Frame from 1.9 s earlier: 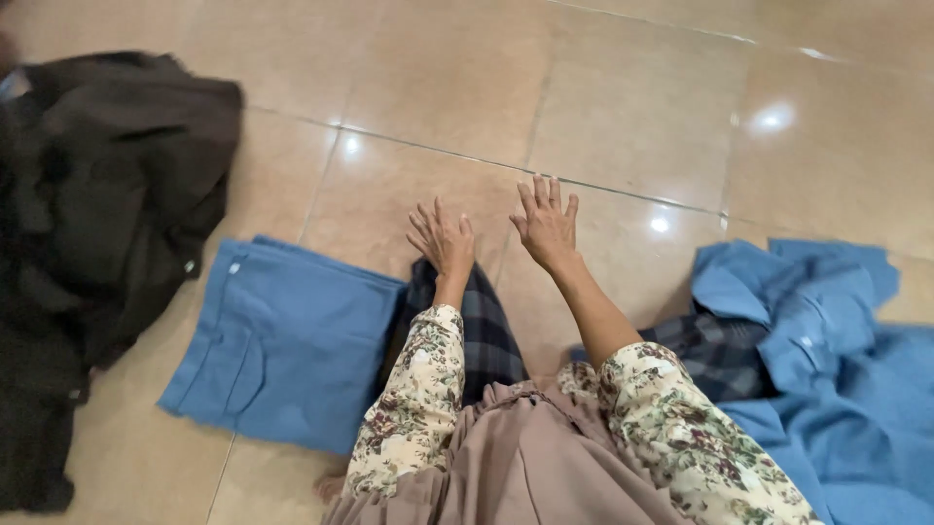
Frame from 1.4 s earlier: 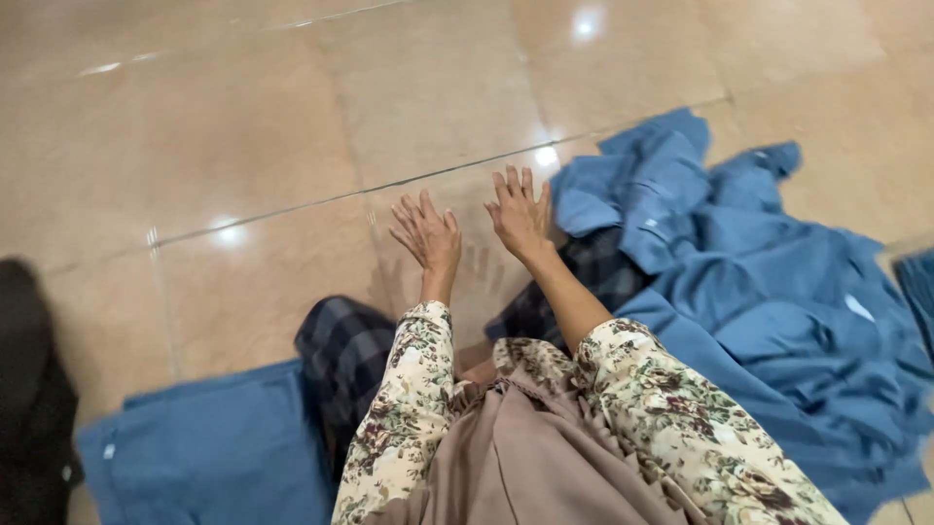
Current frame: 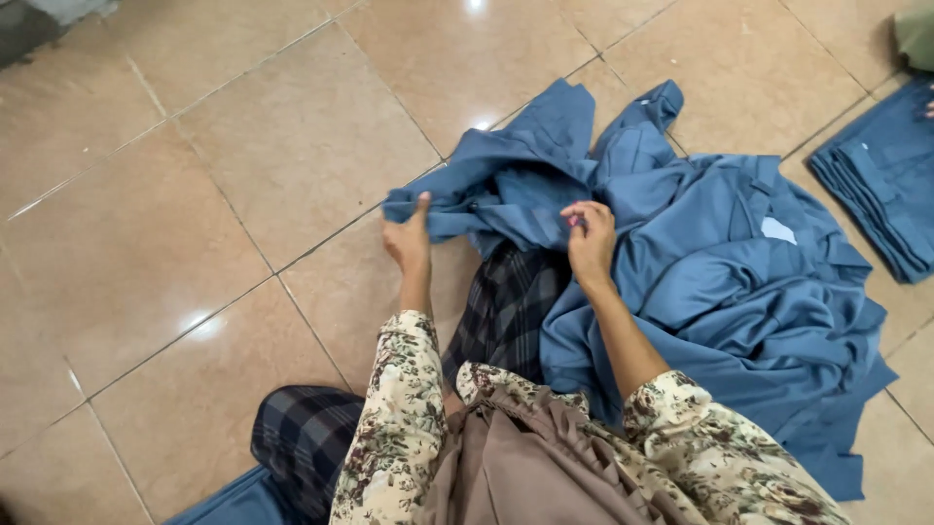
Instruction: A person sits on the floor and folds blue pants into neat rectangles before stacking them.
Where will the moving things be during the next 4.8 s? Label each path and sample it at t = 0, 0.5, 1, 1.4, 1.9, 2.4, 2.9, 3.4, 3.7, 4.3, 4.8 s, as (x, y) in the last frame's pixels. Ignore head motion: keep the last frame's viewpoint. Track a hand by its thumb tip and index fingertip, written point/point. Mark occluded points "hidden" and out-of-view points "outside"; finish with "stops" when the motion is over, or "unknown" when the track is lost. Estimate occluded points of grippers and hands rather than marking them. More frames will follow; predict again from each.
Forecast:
blue pants: (504, 190) (470, 194) (431, 206) (416, 216) (409, 225) (370, 254) (363, 261) (339, 281) (335, 284) (308, 294) (284, 314)
left hand: (430, 193)/(395, 202) (413, 251)/(383, 244) (343, 293)/(356, 302) (313, 304)/(338, 316) (323, 302)/(327, 320) (294, 334)/(281, 373) (265, 324)/(286, 316) (180, 402)/(195, 398) (329, 340)/(309, 352) (225, 357)/(241, 366) (244, 381)/(257, 396)
right hand: (576, 226)/(564, 216) (491, 206)/(490, 191) (377, 302)/(362, 255) (373, 281)/(363, 270) (401, 305)/(372, 292) (380, 309)/(366, 304) (385, 321)/(359, 310) (386, 318)/(369, 312) (377, 310)/(368, 308) (400, 315)/(391, 291) (425, 269)/(414, 264)

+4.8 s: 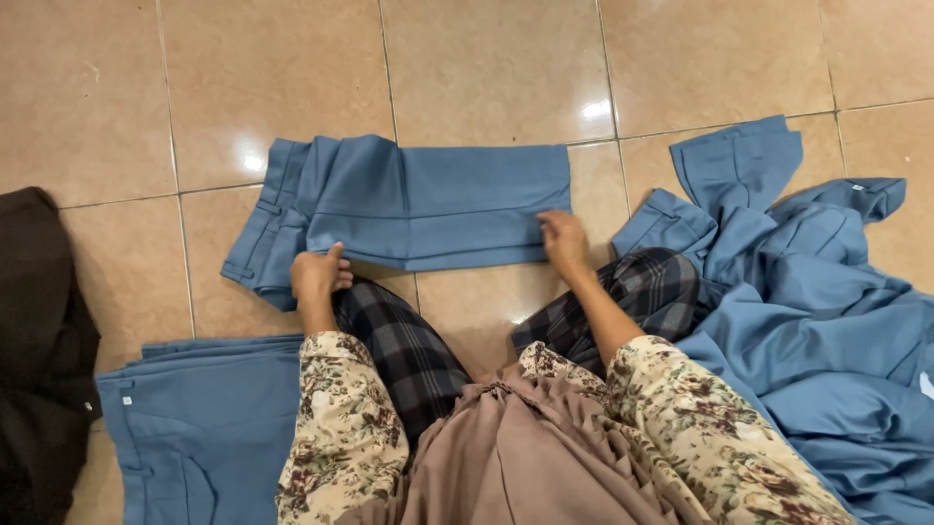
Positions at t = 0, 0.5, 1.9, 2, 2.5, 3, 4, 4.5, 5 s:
blue pants: (401, 207) (398, 207) (400, 212) (401, 212) (397, 216) (420, 215) (376, 233) (368, 239) (377, 233)
left hand: (342, 248)/(346, 267) (398, 253)/(398, 243) (405, 271)/(404, 262) (403, 270)/(402, 257) (405, 280)/(395, 235) (444, 270)/(454, 229) (385, 247)/(396, 243) (399, 253)/(385, 242) (424, 250)/(418, 221)
right hand: (544, 227)/(537, 218) (562, 221)/(576, 208) (566, 223)/(584, 220) (565, 223)/(586, 220) (557, 225)/(572, 218) (610, 194)/(618, 178) (422, 237)/(445, 207) (412, 254)/(418, 231) (441, 235)/(437, 208)

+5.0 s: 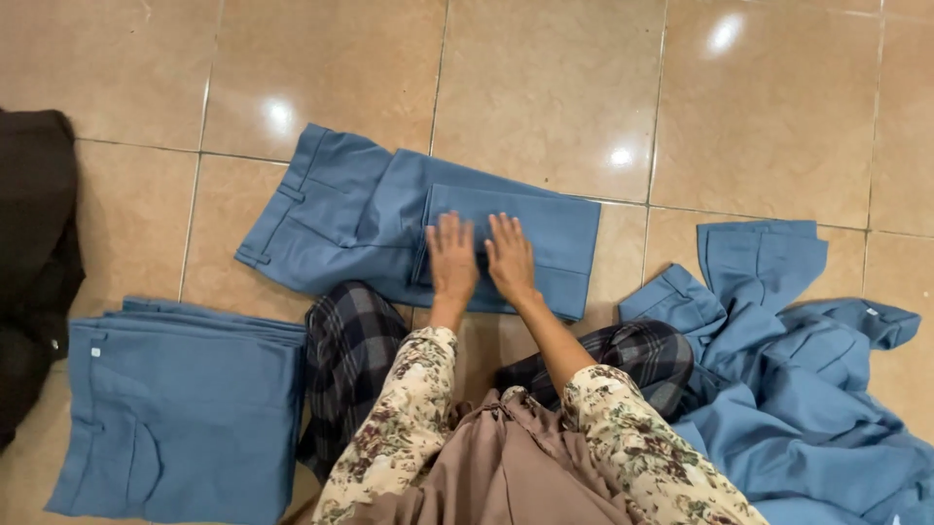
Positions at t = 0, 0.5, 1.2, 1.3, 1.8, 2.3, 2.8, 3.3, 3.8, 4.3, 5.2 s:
blue pants: (426, 226) (430, 222) (430, 225) (427, 226) (501, 213) (510, 225) (482, 216) (484, 222) (524, 231) stops
left hand: (466, 253)/(469, 223) (483, 255)/(476, 224) (458, 272)/(446, 243) (451, 273)/(436, 246) (521, 256)/(507, 237) (547, 325)/(548, 289) (538, 316)/(532, 312) (412, 242)/(395, 225) (468, 272)/(454, 265) (471, 270)/(442, 239) (504, 300)/(464, 243)
right hand: (488, 242)/(490, 215) (579, 230)/(599, 206) (569, 270)/(606, 253) (562, 265)/(599, 250) (653, 234)/(680, 208) (609, 207)/(627, 178) (497, 288)/(502, 255) (499, 304)/(503, 271) (559, 290)/(562, 265) (534, 260)/(536, 248) (507, 219)/(512, 191)

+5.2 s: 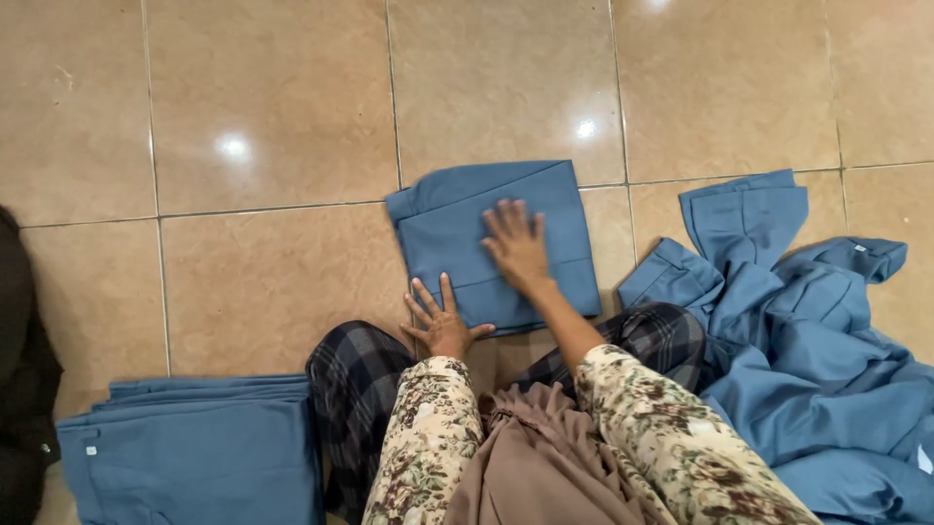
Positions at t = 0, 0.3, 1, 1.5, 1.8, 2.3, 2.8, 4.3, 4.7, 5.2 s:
blue pants: (493, 245) (493, 245) (493, 245) (493, 245) (503, 244) (437, 289) (476, 246) (496, 266) stops
left hand: (492, 328)/(442, 275) (498, 326)/(448, 270) (503, 323)/(450, 268) (444, 285)/(412, 273) (454, 283)/(430, 283) (402, 320)/(398, 308) (500, 276)/(493, 269) (486, 303)/(479, 273) (497, 278)/(489, 249) (437, 273)/(404, 260)
right hand: (483, 242)/(484, 212) (530, 204)/(534, 175) (531, 266)/(555, 237) (531, 281)/(547, 249) (517, 335)/(530, 274) (512, 329)/(490, 296) (503, 302)/(521, 295) (535, 285)/(550, 257) (506, 270)/(516, 238) (565, 264)/(576, 241)

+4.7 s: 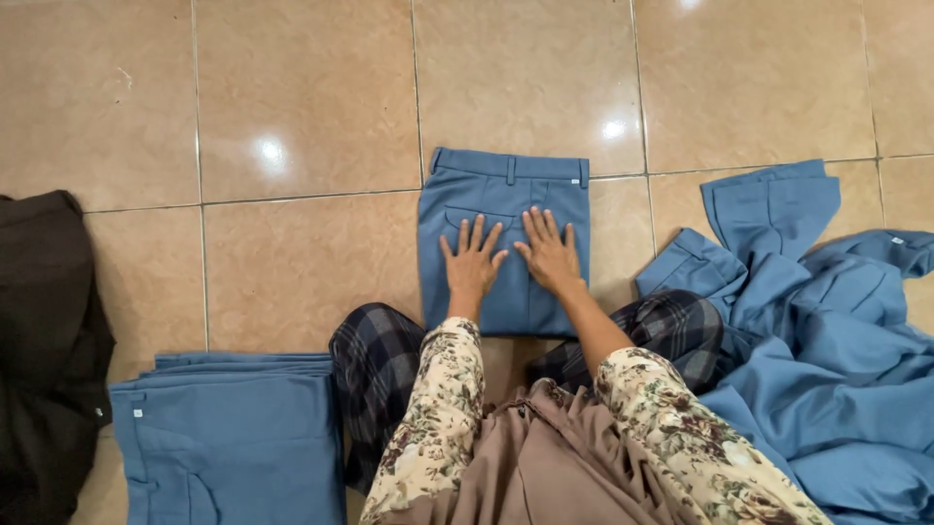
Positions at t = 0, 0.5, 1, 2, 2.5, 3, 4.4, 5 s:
blue pants: (505, 242) (506, 241) (507, 248) (440, 234) (350, 238) (231, 293) (235, 431) (235, 431)
left hand: (507, 253)/(500, 226) (449, 250)/(418, 238) (457, 259)/(442, 261) (384, 247)/(364, 245) (297, 273)/(277, 278) (184, 355)/(179, 369) (185, 486)/(144, 517) (212, 373)/(170, 385)
right hand: (516, 245)/(526, 213) (574, 238)/(584, 213) (557, 265)/(573, 262) (484, 224)/(496, 215) (391, 216)/(402, 205) (263, 260)/(270, 248) (229, 406)/(201, 380) (264, 333)/(247, 300)

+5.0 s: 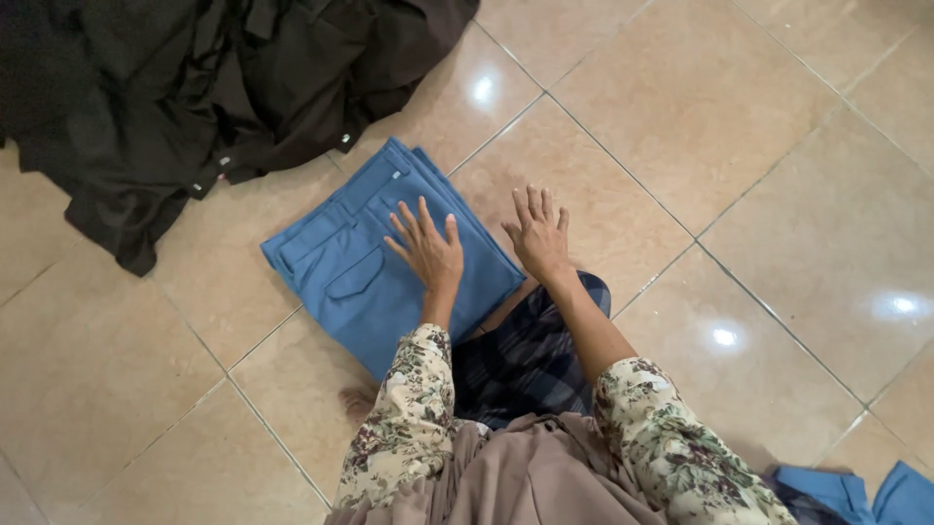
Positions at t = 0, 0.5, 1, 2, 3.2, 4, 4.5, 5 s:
left hand: (451, 218)/(420, 200) (522, 222)/(498, 196) (595, 238)/(577, 212) (741, 307)/(744, 275) outside outside outside (916, 422)/outside
right hand: (503, 225)/(515, 192) (560, 231)/(579, 202) (625, 253)/(650, 229) (781, 337)/(811, 329) outside outside outside outside

